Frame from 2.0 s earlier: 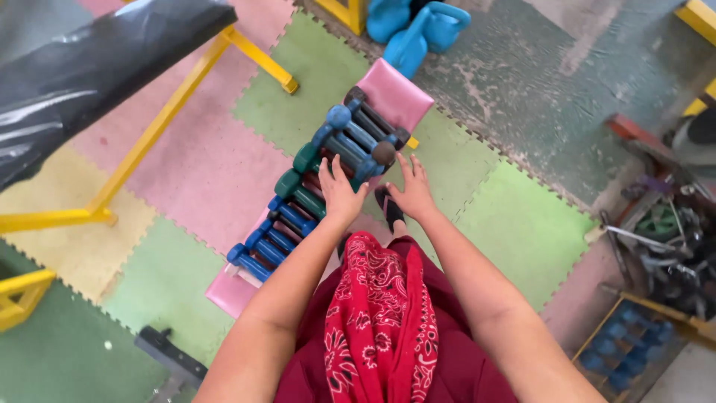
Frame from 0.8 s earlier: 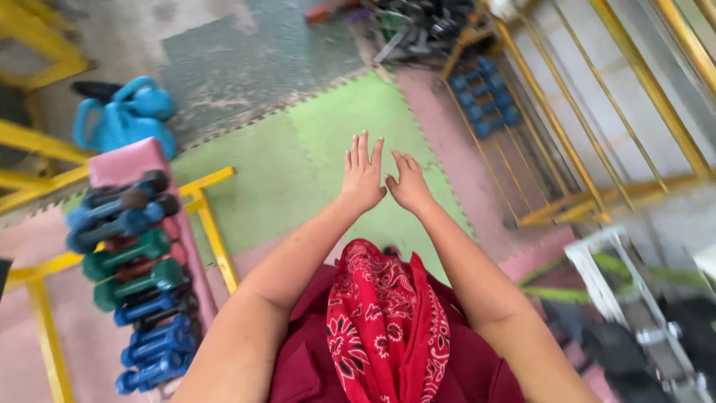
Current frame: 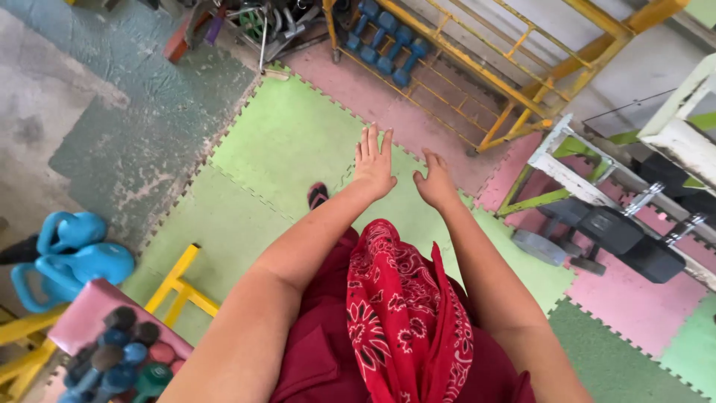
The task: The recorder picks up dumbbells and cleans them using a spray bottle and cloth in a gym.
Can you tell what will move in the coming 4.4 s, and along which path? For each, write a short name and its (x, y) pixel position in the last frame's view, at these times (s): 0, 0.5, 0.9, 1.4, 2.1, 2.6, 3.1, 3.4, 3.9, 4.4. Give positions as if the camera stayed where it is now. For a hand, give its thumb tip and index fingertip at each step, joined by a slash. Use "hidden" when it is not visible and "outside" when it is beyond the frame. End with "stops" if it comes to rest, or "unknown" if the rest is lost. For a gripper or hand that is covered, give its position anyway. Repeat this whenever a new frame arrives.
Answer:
blue dumbbell with yellowish smudge: (411, 63) (411, 63) (411, 63) (411, 63) (411, 63) (437, 60) (396, 53) (382, 62) (364, 71) (357, 76)
blue rounded dumbbell: (394, 50) (394, 50) (394, 50) (394, 50) (394, 50) (394, 50) (394, 50) (394, 50) (417, 43) (375, 53)
left hand: (394, 180)/(387, 128) (357, 126)/(347, 74) (365, 109)/(353, 59) (397, 82)/(383, 40) (400, 85)/(394, 60) (405, 75)/(402, 59) (404, 50)/(405, 58) (391, 60)/(390, 66) (372, 71)/(362, 76) (364, 73)/(357, 81)
right hand: (416, 173)/(426, 148) (380, 135)/(390, 112) (399, 129)/(409, 112) (420, 105)/(425, 95) (415, 66)/(431, 63) (429, 64)/(434, 62) (403, 59)/(402, 50) (416, 42)/(413, 44) (410, 46)/(415, 45) (370, 59)/(370, 58)

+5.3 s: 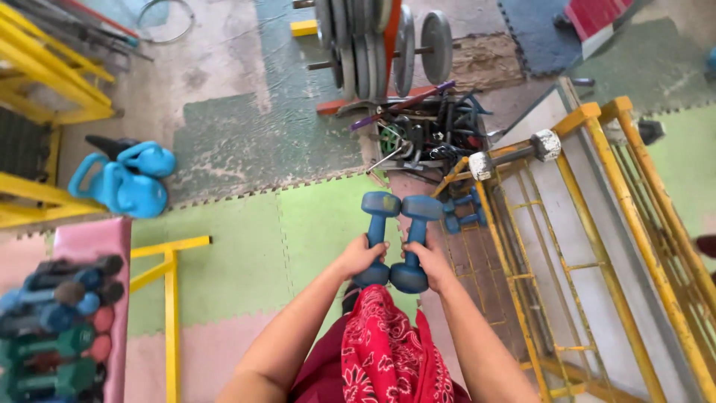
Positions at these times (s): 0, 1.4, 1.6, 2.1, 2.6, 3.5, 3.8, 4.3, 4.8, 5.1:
blue dumbbell with yellowish smudge: (376, 236) outside outside outside (74, 386) outside outside outside outside outside
blue rounded dumbbell: (415, 242) (257, 339) (220, 354) (161, 354) (120, 326) (40, 352) (52, 350) (27, 356) (11, 368) (11, 368)
left hand: (387, 244)/(380, 250) (230, 363)/(236, 370) (195, 380)/(200, 380) (142, 382)/(143, 379) (133, 355)/(130, 359) (57, 377)/(62, 384) (70, 380)/outside (83, 386)/outside (51, 374)/(23, 355) (67, 353)/(49, 325)
right hand: (407, 246)/(408, 231) (250, 351)/(249, 328) (212, 366)/(213, 342) (157, 368)/(156, 347) (120, 340)/(119, 326) (48, 363)/(42, 339) (60, 359)/(53, 337) (50, 364)/(25, 342) (37, 376)/(5, 357) (63, 358)/(40, 329)

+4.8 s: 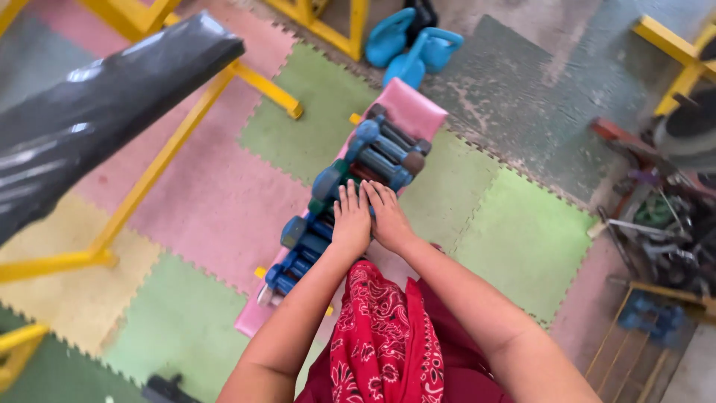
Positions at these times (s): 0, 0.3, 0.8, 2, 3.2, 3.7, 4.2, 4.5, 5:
left hand: (362, 215)/(357, 183) (410, 218)/(421, 186) (524, 271)/(549, 246) (669, 370)/(711, 378) outside outside outside outside (652, 284)/(676, 279)
right hand: (368, 214)/(365, 183) (414, 224)/(428, 190) (535, 282)/(567, 256) (673, 375)/outside outside outside outside outside (632, 302)/(649, 311)

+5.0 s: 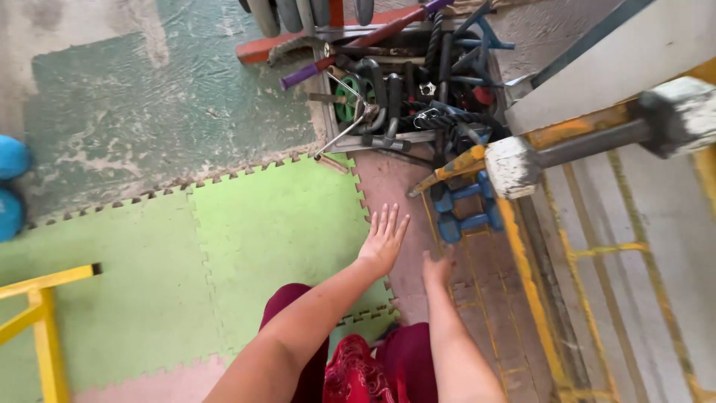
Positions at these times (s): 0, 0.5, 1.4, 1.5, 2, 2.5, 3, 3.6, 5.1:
blue hexagonal dumbbell: (472, 222) (467, 222) (455, 237) (439, 245) (414, 243) (386, 234) (391, 225) (320, 285) outside
blue hexagonal dumbbell: (462, 193) (462, 193) (462, 193) (462, 193) (462, 193) (470, 192) (462, 219) (378, 283) outside
left hand: (390, 245)/(406, 214) (410, 240)/(418, 211) (441, 244)/(431, 220) (447, 242)/(443, 228) (429, 234)/(428, 237) (398, 222)/(396, 225) (405, 220)/(402, 222) (346, 264)/(344, 265) outside
right hand: (424, 251)/(452, 242) (448, 214)/(476, 221) (453, 244)/(454, 230) (439, 254)/(438, 240) (467, 218)/(460, 214) (467, 184)/(473, 183) (460, 210)/(461, 214) (367, 279)/(375, 267) outside

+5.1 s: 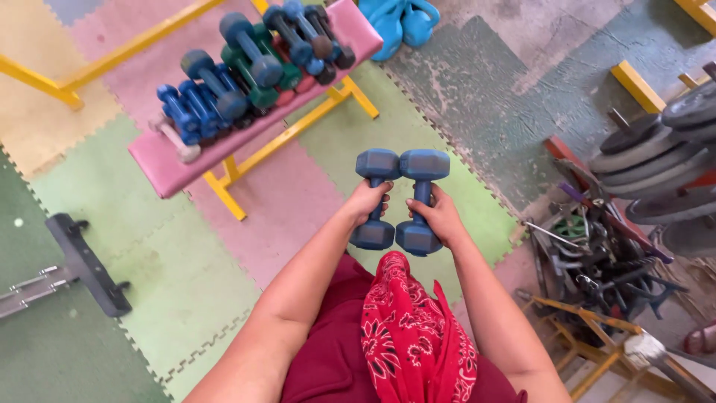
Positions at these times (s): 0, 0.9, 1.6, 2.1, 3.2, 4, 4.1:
blue hexagonal dumbbell: (375, 198) (331, 134) (310, 96) (310, 106) (313, 109) (396, 75) (418, 66)
blue hexagonal dumbbell: (421, 200) (383, 120) (360, 64) (346, 77) (352, 85) stops
left hand: (391, 185)/(390, 186) (340, 115)/(339, 119) (313, 79)/(308, 87) (312, 91)/(305, 97) (314, 91)/(315, 98) (405, 59)/(405, 62) (428, 50)/(428, 53)
right hand: (409, 203)/(414, 189) (374, 128)/(378, 116) (354, 70)/(360, 61) (342, 82)/(346, 63) (368, 88)/(368, 60) (412, 80)/(421, 61) (437, 73)/(446, 59)

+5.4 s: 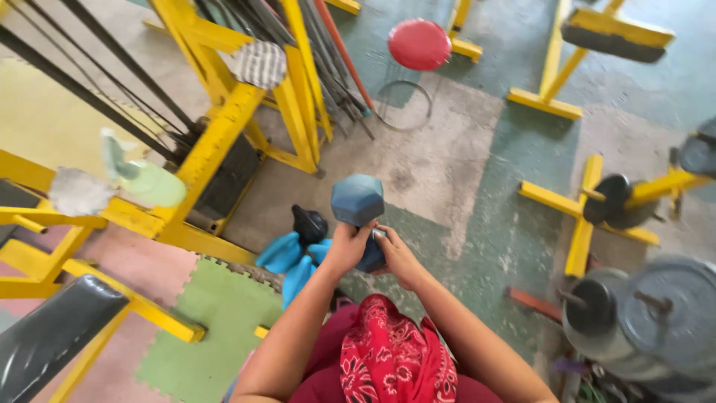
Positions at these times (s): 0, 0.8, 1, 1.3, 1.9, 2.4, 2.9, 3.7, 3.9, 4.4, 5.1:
blue hexagonal dumbbell: (360, 219) (148, 157) (107, 131) (79, 113) (54, 96) (50, 101) (46, 107) (30, 91) (37, 82) (31, 81) (51, 77)
pale green spray bottle: (145, 179) (145, 179) (145, 179) (145, 179) (145, 179) (145, 179) outside (62, 33) (95, 63) (115, 67) (127, 63)
left hand: (372, 218)/(372, 209) (163, 170)/(146, 152) (128, 149)/(114, 134) (110, 128)/(94, 117) (86, 108)/outside (92, 98)/(42, 72) (85, 117)/(17, 84) (66, 102)/(0, 63) (77, 96)/(11, 55) (76, 95)/(6, 54) (83, 82)/(22, 51)
right hand: (380, 234)/(373, 228) (149, 147)/(144, 122) (98, 120)/(94, 95) (58, 97)/(56, 76) (54, 91)/(51, 75) outside outside outside (93, 46)/(87, 35) (116, 79)/(105, 25) (128, 58)/(111, 11)

